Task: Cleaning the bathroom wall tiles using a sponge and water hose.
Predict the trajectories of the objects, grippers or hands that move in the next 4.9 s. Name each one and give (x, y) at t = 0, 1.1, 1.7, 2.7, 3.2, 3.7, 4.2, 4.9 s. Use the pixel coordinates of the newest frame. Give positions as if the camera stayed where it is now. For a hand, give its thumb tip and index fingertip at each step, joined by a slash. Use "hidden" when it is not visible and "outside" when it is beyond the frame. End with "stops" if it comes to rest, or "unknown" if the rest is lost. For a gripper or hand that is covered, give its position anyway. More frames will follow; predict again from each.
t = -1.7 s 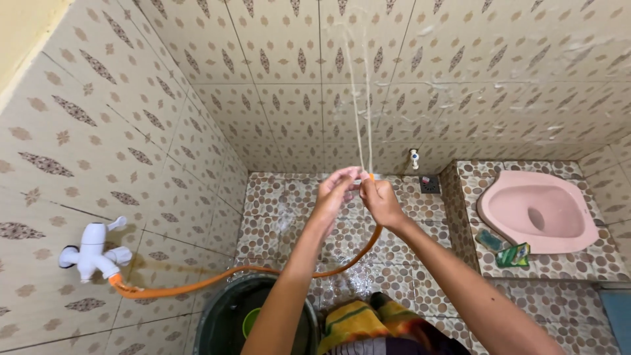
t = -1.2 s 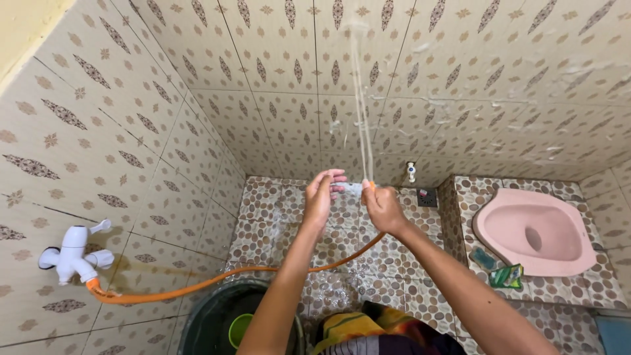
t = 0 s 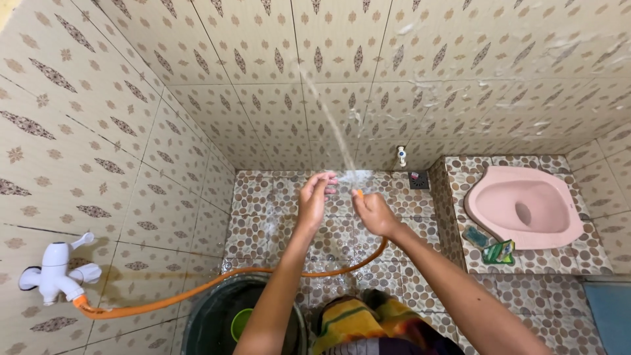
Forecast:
orange water hose: (330, 273) (333, 261) (332, 266) (312, 257) (302, 259) (317, 252) (341, 237) (353, 234)
left hand: (324, 177)/(334, 175) (322, 178)/(332, 176) (322, 178)/(331, 176) (295, 166)/(305, 163) (293, 148)/(299, 146) (317, 144)/(325, 158) (368, 143)/(372, 156) (409, 185)/(407, 194)
right hand: (352, 194)/(362, 218) (363, 187)/(368, 206) (356, 188)/(362, 208) (317, 193)/(334, 214) (310, 197)/(331, 217) (372, 174)/(371, 197) (400, 148)/(398, 173) (432, 130)/(425, 160)

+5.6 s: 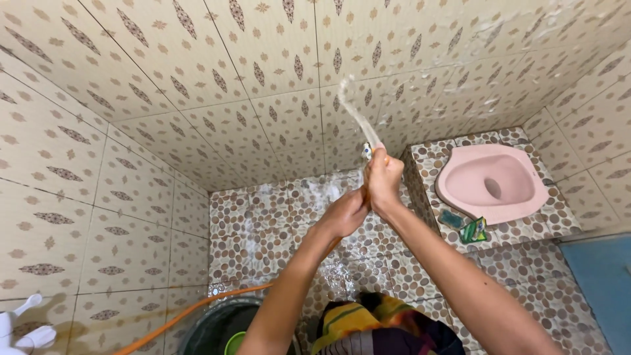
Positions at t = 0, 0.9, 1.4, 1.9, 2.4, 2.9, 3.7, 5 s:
orange water hose: (261, 287) (320, 263) (317, 263) (309, 255) (308, 263) (314, 267) (317, 280) (310, 267)
left hand: (368, 198)/(370, 194) (350, 159)/(351, 156) (349, 156)/(352, 154) (345, 152)/(348, 149) (343, 157)/(345, 153) (347, 158)/(349, 154) (344, 163)/(348, 161) (344, 164)/(347, 164)
right hand: (380, 144)/(376, 168) (393, 152)/(387, 179) (398, 155)/(387, 181) (392, 162)/(383, 189) (391, 160)/(381, 188) (374, 165)/(371, 193) (381, 166)/(376, 192) (367, 169)/(366, 192)

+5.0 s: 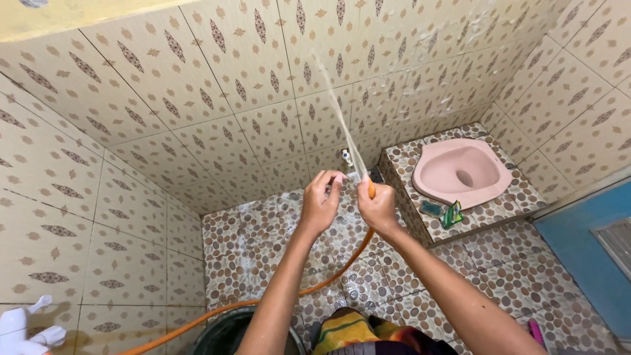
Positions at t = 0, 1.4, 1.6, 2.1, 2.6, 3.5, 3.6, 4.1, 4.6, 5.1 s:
orange water hose: (323, 283) (335, 282) (337, 281) (346, 286) (345, 274) (335, 278) (329, 275) (307, 275) (302, 277) (312, 281)
left hand: (340, 178)/(342, 177) (345, 178)/(349, 176) (349, 175)/(352, 175) (359, 179)/(362, 179) (364, 179)/(366, 177) (353, 174)/(356, 170) (350, 171)/(353, 168) (339, 171)/(345, 169) (340, 168)/(345, 168) (338, 159)/(343, 157)
right hand: (362, 179)/(364, 201) (372, 180)/(375, 202) (375, 179)/(377, 202) (387, 187)/(389, 211) (395, 180)/(396, 206) (389, 176)/(388, 201) (385, 175)/(385, 200) (382, 172)/(377, 195) (377, 165)/(372, 189) (373, 166)/(372, 187)

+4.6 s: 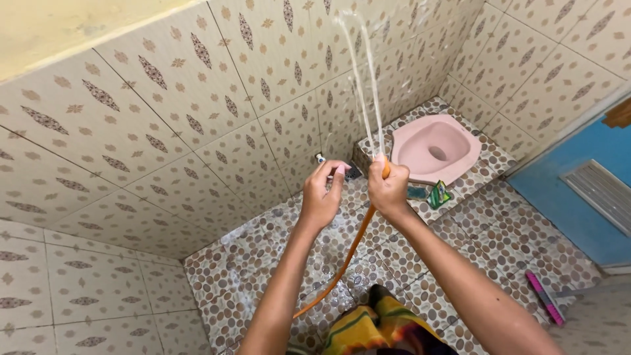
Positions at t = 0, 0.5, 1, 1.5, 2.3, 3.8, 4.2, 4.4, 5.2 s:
orange water hose: (330, 288) (339, 289) (341, 269) (347, 262) (348, 272) (343, 277) (341, 285) (340, 291) (348, 267)
left hand: (342, 168)/(345, 167) (339, 159)/(342, 157) (338, 150)/(342, 148) (343, 150)/(347, 149) (346, 164)/(349, 163) (324, 169)/(330, 163) (323, 174)/(325, 167) (318, 167)/(329, 165) (369, 139)/(378, 136)
right hand: (376, 156)/(376, 181) (370, 158)/(373, 180) (372, 146)/(372, 166) (381, 141)/(382, 164) (376, 161)/(379, 181) (351, 195)/(357, 213) (340, 208)/(351, 226) (358, 196)/(360, 216) (403, 152)/(397, 175)

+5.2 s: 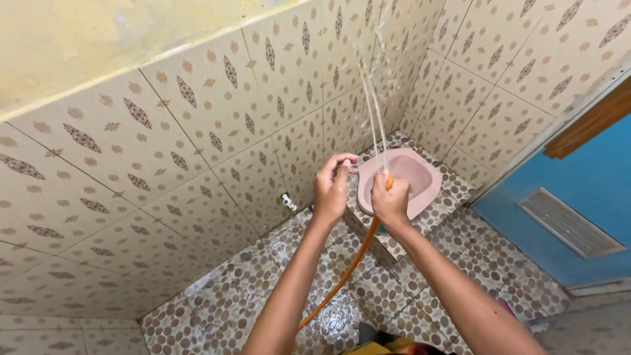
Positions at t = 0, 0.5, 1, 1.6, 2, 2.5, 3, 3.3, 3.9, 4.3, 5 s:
orange water hose: (335, 290) (335, 292) (344, 287) (343, 280) (344, 282) (357, 299) (360, 309) (353, 303) (339, 292) (343, 292) (354, 296)
left hand: (347, 162)/(355, 159) (351, 166)/(356, 159) (355, 169)/(360, 162) (353, 172)/(358, 166) (351, 176)/(358, 169) (341, 184)/(346, 181) (352, 201)/(348, 189) (352, 202)/(349, 192) (355, 189)/(354, 177) (358, 192)/(359, 179) (361, 192)/(365, 178)
right hand: (379, 173)/(375, 195) (373, 169)/(369, 187) (375, 167)/(376, 190) (372, 167)/(370, 190) (376, 164)/(373, 187) (370, 185)/(371, 207) (372, 203)/(372, 218) (371, 202)/(372, 221) (371, 187)/(369, 209) (381, 189)/(376, 206) (387, 192)/(386, 213)

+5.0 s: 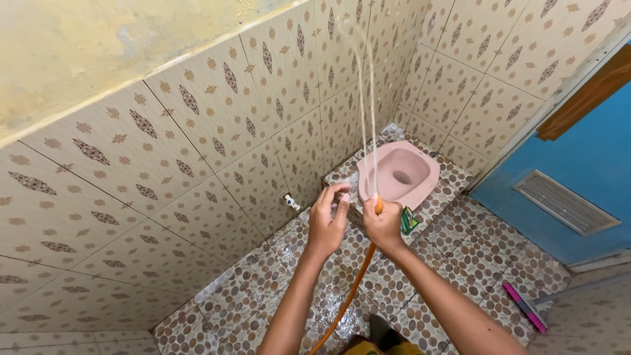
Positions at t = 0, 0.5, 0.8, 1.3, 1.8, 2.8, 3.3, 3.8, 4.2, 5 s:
orange water hose: (347, 303) (346, 300) (353, 300) (369, 295) (362, 292) (380, 293) (373, 293) (375, 298) (375, 297) (380, 310)
left hand: (345, 199)/(347, 185) (353, 197)/(357, 181) (362, 194)/(365, 178) (360, 195)/(365, 179) (364, 195)/(368, 181) (365, 197)/(370, 181) (368, 199)/(374, 185) (366, 199)/(373, 184) (369, 201)/(375, 187) (365, 202)/(370, 191)
right hand: (371, 197)/(372, 217) (385, 192)/(381, 210) (385, 191)/(384, 209) (395, 185)/(391, 204) (394, 188)/(388, 209) (404, 179)/(396, 191) (398, 182)/(386, 186) (406, 191)/(398, 205) (401, 195)/(394, 212) (391, 199)/(383, 217)

